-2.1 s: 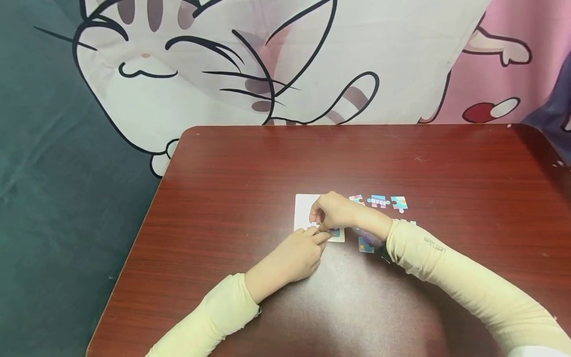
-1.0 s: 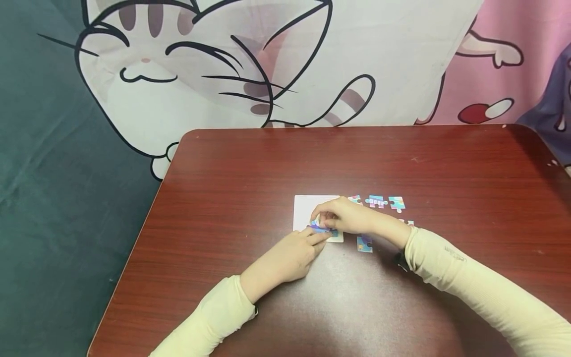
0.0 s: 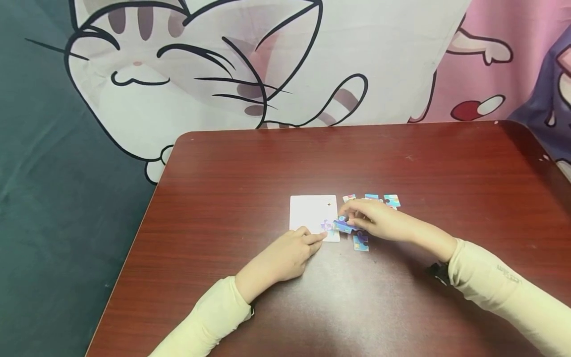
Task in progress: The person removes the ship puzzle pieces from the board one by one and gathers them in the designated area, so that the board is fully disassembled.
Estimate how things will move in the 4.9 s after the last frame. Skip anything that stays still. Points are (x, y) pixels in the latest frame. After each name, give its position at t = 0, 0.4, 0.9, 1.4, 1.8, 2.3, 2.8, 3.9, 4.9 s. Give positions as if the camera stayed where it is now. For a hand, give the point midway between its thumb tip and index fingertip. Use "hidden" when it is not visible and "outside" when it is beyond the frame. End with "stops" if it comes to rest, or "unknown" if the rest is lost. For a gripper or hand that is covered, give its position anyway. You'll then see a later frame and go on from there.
blue jigsaw edge piece: (343, 225) (360, 231) (374, 239) (387, 248) stops
right hand: (345, 221) (361, 227) (378, 235) (390, 243) (389, 245) (385, 242) (385, 240) (374, 232) (334, 224)

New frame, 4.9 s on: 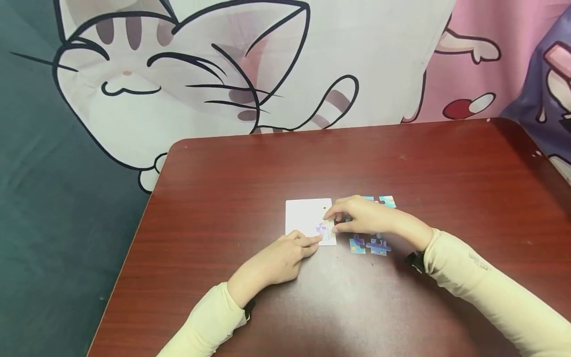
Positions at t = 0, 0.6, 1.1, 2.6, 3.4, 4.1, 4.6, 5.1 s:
purple and blue jigsaw corner piece: (323, 231) (322, 231) (321, 231) (323, 234) (348, 234) (383, 246) (402, 250) (406, 248)
left hand: (310, 252) (309, 253) (308, 254) (299, 252) stops
right hand: (329, 227) (319, 231) (321, 235) (322, 233) (347, 233) (383, 244) (402, 247) (406, 246)

